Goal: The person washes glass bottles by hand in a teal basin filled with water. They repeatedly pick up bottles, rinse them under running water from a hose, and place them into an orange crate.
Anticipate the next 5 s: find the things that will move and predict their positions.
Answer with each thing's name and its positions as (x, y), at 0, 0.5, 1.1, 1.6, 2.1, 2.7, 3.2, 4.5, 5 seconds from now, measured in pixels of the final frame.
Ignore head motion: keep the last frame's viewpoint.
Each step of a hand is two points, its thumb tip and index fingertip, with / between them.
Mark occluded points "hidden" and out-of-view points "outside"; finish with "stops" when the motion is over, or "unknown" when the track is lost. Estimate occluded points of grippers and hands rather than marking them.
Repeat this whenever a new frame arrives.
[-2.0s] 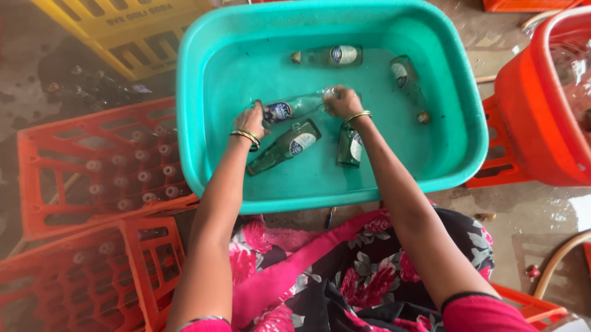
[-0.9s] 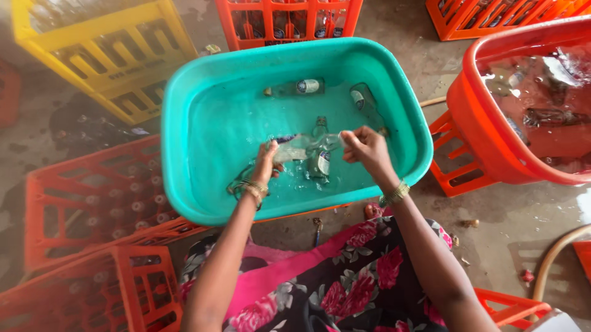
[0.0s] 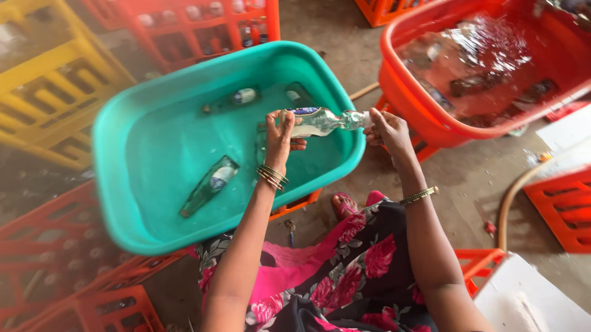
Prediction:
clear glass soda bottle with blue label: (319, 122) (334, 127) (339, 128) (350, 138) (350, 125) (337, 104) (307, 83) (257, 70) (195, 97)
left hand: (289, 113)/(286, 113) (309, 116)/(305, 111) (323, 121)/(316, 115) (337, 127)/(325, 129) (343, 119)/(331, 116) (331, 101)/(316, 97) (306, 77)/(290, 70) (221, 53)/(229, 58) (194, 113)/(177, 90)
right hand: (375, 111)/(367, 121) (374, 125)/(370, 125) (378, 117)/(379, 141) (390, 122)/(388, 149) (387, 113)/(390, 130) (382, 105)/(380, 108) (349, 89)/(348, 92) (300, 65)/(294, 62) (215, 86)/(202, 68)

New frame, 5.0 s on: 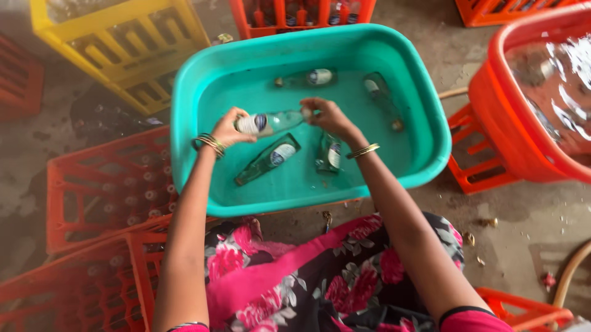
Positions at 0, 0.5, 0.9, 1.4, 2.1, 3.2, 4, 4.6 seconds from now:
clear glass soda bottle with blue label: (272, 122) (274, 148) (263, 146) (259, 151) (257, 152) (255, 153) (278, 107) (315, 151)
left hand: (267, 138)/(256, 109) (264, 170)/(254, 143) (253, 168)/(242, 139) (243, 169)/(236, 145) (242, 171)/(233, 146) (242, 175)/(231, 150) (275, 133)/(260, 101) (283, 136)/(292, 146)
right hand: (297, 117)/(289, 94) (289, 147)/(288, 125) (275, 141)/(278, 123) (281, 149)/(279, 130) (276, 151)/(278, 135) (274, 151)/(274, 136) (310, 103)/(307, 82) (353, 135)/(354, 141)

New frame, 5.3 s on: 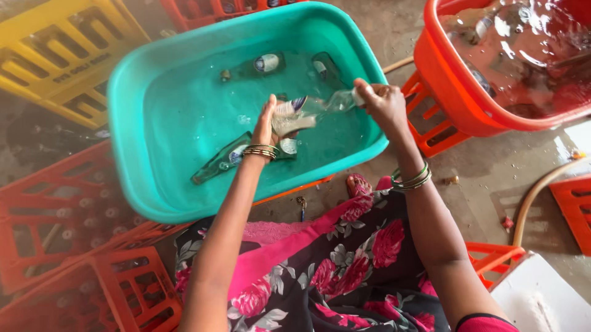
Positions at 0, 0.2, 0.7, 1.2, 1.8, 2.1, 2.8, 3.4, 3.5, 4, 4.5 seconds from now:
clear glass soda bottle with blue label: (312, 109) (324, 104) (362, 105) (391, 96) (411, 90) (420, 82) (418, 73) (406, 81) (412, 78) (426, 71) (426, 77)
left hand: (271, 97)/(288, 103) (299, 98)/(293, 92) (347, 93)/(334, 82) (383, 81)/(367, 67) (409, 73)/(390, 57) (423, 67)/(404, 48) (404, 52)/(386, 52) (409, 74)/(391, 48) (415, 71)/(404, 35) (436, 66)/(436, 22) (413, 56)/(393, 63)
right hand: (355, 85)/(359, 105) (375, 84)/(374, 112) (474, 77)/(444, 87) (492, 82)/(461, 87) (477, 77)/(463, 80) (461, 81)/(458, 80) (472, 59)/(456, 64) (436, 95)/(439, 84) (435, 96)/(440, 84) (439, 96)/(447, 83) (469, 70)/(469, 64)

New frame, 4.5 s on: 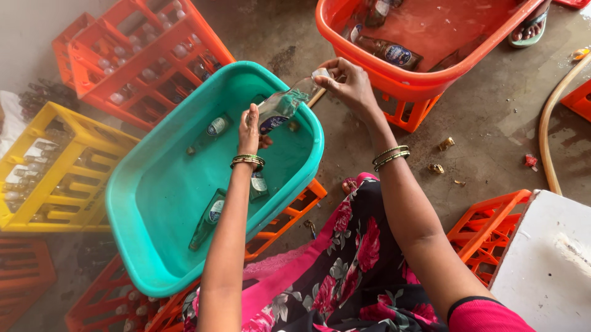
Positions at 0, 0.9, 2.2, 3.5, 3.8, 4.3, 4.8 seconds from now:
clear glass soda bottle with blue label: (287, 102) (288, 91) (307, 87) (317, 105) (314, 104) (309, 102) (295, 114)
left hand: (253, 97)/(261, 102) (260, 79)/(255, 80) (289, 80)/(275, 73) (293, 90)/(287, 98) (294, 86)/(285, 96) (291, 81)/(278, 91) (279, 100)/(262, 109)
right hand: (316, 79)/(324, 70) (325, 74)/(335, 92) (345, 64)/(348, 77) (349, 82)/(355, 83) (349, 82)/(354, 83) (344, 82)/(347, 84) (333, 96)/(331, 108)

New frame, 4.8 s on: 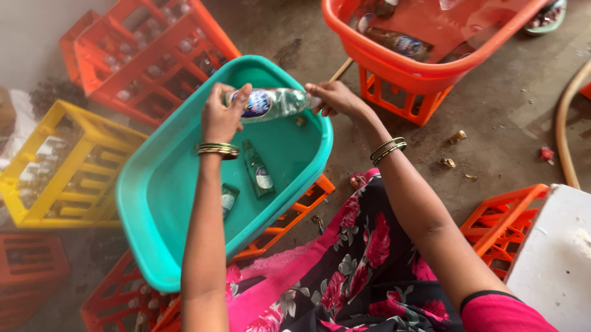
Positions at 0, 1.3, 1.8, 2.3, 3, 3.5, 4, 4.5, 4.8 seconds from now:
clear glass soda bottle with blue label: (271, 103) (231, 171) (232, 172) (231, 173) (230, 173) (231, 170) (252, 152) (246, 157) (251, 160)
left hand: (251, 89)/(237, 98) (229, 192)/(210, 174) (229, 193)/(210, 174) (227, 194)/(209, 175) (227, 194)/(209, 176) (234, 187)/(214, 171) (222, 165)/(234, 169) (204, 172)/(224, 170) (210, 177)/(230, 172)
right hand: (307, 86)/(309, 99) (247, 159)/(239, 149) (252, 163)/(244, 152) (251, 163)/(242, 153) (248, 165)/(240, 156) (246, 155)/(238, 147) (269, 120)/(273, 117) (273, 138)/(277, 133) (278, 134)/(282, 131)

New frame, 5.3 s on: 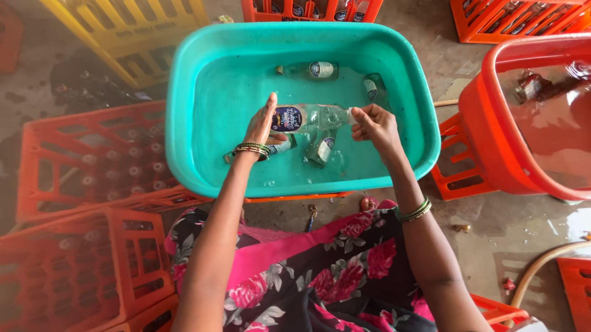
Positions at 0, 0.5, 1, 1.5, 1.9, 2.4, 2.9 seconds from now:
clear glass soda bottle with blue label: (308, 118) (298, 105) (287, 102) (281, 102) (278, 101) (300, 99) (308, 83)
left hand: (270, 96)/(276, 108) (278, 90)/(264, 74) (274, 94)/(251, 76) (275, 94)/(248, 78) (277, 94)/(251, 74) (246, 91)/(272, 69) (322, 137)/(318, 112)
right hand: (355, 112)/(355, 119) (342, 119)/(342, 116) (329, 127)/(331, 119) (321, 130)/(322, 121) (317, 133)/(316, 122) (311, 146)/(301, 142) (310, 145)/(305, 152)

